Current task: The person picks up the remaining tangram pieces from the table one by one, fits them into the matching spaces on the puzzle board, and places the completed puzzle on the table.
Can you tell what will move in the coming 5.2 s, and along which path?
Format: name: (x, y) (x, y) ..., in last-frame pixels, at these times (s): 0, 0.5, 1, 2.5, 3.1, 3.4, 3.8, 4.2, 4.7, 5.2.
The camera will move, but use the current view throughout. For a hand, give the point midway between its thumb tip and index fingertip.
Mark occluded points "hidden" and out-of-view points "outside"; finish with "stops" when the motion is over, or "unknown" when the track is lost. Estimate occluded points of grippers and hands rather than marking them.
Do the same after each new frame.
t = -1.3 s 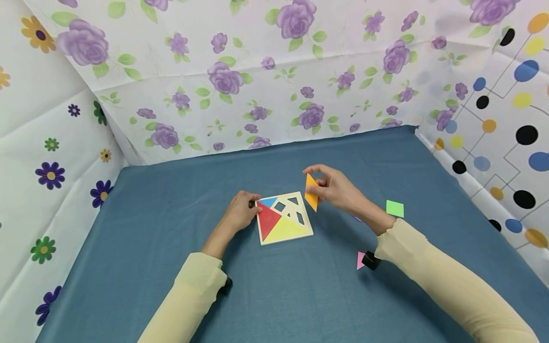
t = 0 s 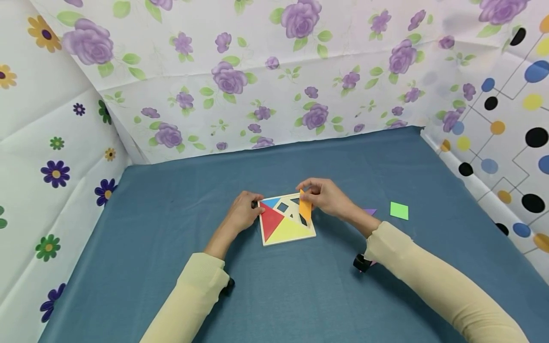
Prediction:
orange parallelogram tangram piece: (305, 208) (305, 212) (305, 216) stops
right hand: (295, 193) (293, 198) (293, 200) (291, 203) stops

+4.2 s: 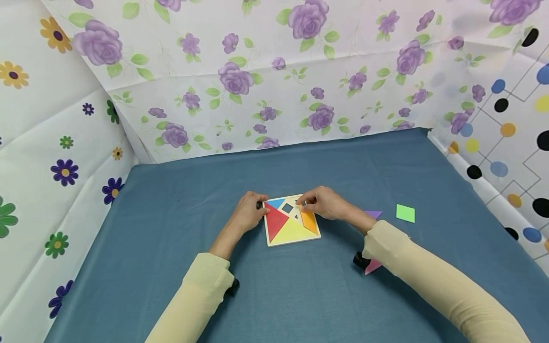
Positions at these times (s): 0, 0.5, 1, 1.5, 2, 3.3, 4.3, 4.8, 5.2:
right hand: (295, 205) (295, 206) (294, 207) (294, 207) (294, 207) (295, 208) (302, 206) (311, 211) (324, 215)

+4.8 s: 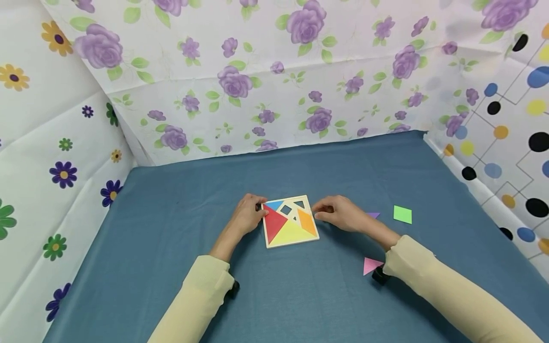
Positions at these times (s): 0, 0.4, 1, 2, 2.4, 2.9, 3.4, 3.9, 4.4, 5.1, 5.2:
right hand: (309, 213) (323, 216) (338, 220) (384, 217) (400, 214) (404, 211) (401, 210) (396, 212) stops

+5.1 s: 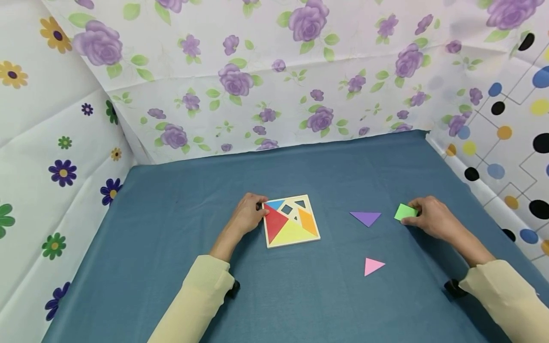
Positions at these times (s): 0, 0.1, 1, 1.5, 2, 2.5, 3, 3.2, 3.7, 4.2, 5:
green square tangram piece: (406, 213) (405, 214) (404, 214) (399, 206) (395, 200) (382, 198) (369, 195) (363, 194) (345, 189) (334, 183) (317, 182)
right hand: (398, 213) (398, 213) (400, 210) (399, 204) (394, 197) (380, 195) (368, 193) (360, 191) (343, 185) (331, 179) (317, 179)

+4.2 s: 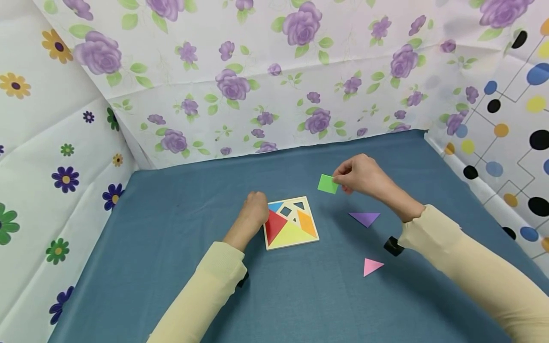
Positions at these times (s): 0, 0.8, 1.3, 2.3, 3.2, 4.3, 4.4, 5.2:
green square tangram piece: (329, 184) (312, 183) (303, 189) (290, 202) (287, 208) stops
right hand: (328, 180) (314, 180) (305, 185) (291, 196) (288, 202) (286, 204) stops

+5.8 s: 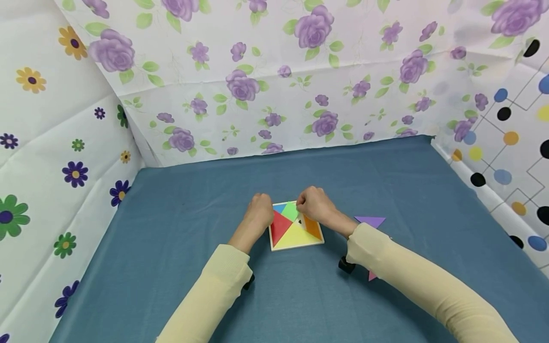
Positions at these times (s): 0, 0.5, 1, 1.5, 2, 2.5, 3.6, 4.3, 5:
right hand: (298, 210) (302, 207) (300, 209) (300, 209) (299, 209) (298, 211) (317, 210) (342, 225) (356, 250)

